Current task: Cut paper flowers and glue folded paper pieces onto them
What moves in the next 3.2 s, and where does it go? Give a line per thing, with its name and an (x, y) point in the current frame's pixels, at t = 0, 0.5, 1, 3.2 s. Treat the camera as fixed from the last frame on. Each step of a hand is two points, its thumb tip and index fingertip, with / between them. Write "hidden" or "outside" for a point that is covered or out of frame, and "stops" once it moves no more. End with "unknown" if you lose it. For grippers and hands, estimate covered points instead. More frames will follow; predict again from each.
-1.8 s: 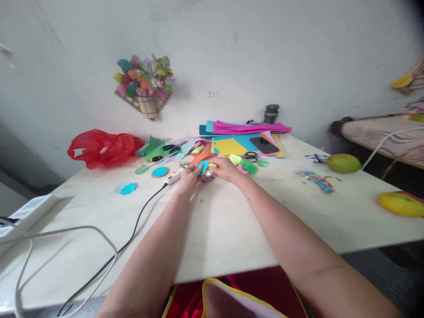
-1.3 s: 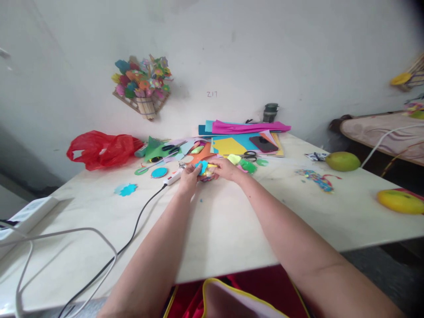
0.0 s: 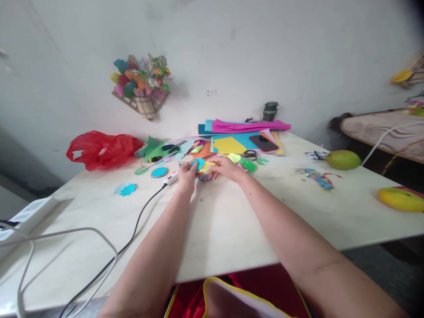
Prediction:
folded yellow paper strip: (207, 166) (207, 170) (206, 168) (204, 179)
right hand: (206, 168)/(202, 164) (209, 173)/(204, 166) (201, 171)/(203, 166) (203, 176)/(203, 172)

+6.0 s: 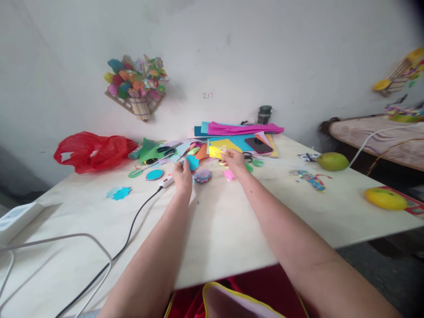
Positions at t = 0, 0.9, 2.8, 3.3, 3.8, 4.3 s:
blue paper flower: hidden (206, 173) (213, 152) stops
folded yellow paper strip: (215, 153) (218, 161) (217, 161) (219, 161) stops
right hand: (220, 154)/(220, 153) (220, 155)/(221, 159) (218, 164)/(215, 165) (223, 159)/(221, 157) stops

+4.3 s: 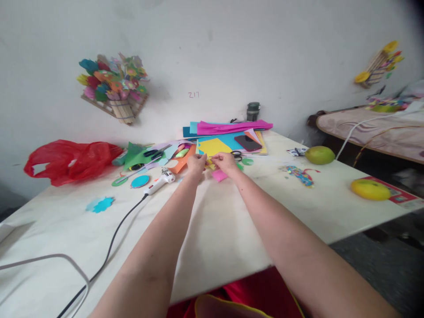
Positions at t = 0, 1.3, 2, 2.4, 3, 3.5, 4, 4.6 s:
blue paper flower: (201, 154) hidden hidden hidden hidden (188, 179) (194, 176) (189, 173)
folded yellow paper strip: (210, 163) (214, 163) (213, 164) (210, 163) (206, 163) (201, 164) stops
left hand: (206, 155)/(206, 159) (212, 161)/(212, 160) (209, 163)/(210, 161) (211, 162)/(209, 159) (213, 168)/(207, 162) (186, 166)/(192, 171) (195, 171)/(191, 168) (189, 170)/(188, 172)
right hand: (211, 159)/(210, 160) (213, 159)/(213, 162) (214, 162)/(215, 163) (223, 147)/(227, 151) (221, 146)/(224, 150) (212, 152)/(212, 153) (202, 163)/(205, 160) (202, 162)/(203, 162)

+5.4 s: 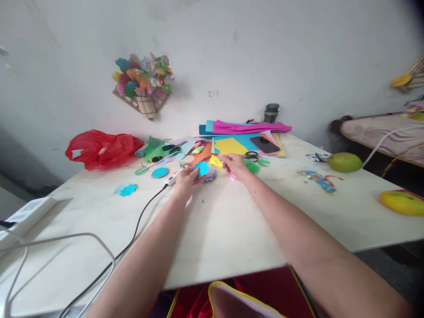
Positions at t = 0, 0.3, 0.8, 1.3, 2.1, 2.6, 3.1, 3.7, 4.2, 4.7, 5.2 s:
right hand: (218, 156)/(222, 162) (215, 162)/(218, 161) (215, 160)/(218, 163) (213, 160)/(217, 165) (212, 164)/(216, 163) (219, 158)/(217, 159) (215, 158)/(216, 161) (205, 167)/(205, 167) (204, 169)/(203, 169) (208, 162)/(201, 167) (208, 161)/(199, 163)

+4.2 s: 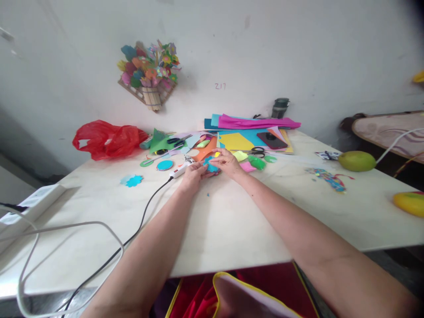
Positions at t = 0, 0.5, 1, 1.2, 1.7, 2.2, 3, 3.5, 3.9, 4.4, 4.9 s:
right hand: (210, 163)/(208, 163) (214, 156)/(206, 161) (214, 155)/(205, 156) (213, 155)/(208, 154) (209, 163)/(215, 165) (209, 162)/(216, 165) (209, 163)/(215, 166) (210, 162)/(215, 164) (209, 168)/(213, 170) stops

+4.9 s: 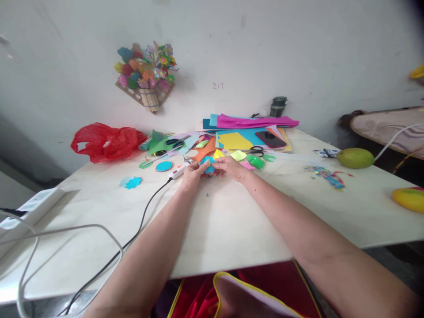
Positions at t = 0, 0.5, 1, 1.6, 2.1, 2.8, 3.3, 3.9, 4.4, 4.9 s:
right hand: (208, 166)/(212, 170) (210, 163)/(213, 168) (209, 166)/(213, 170) (209, 165)/(213, 170) (210, 166)/(213, 169) (208, 165)/(208, 158) (207, 163)/(208, 156) (213, 162)/(215, 163) stops

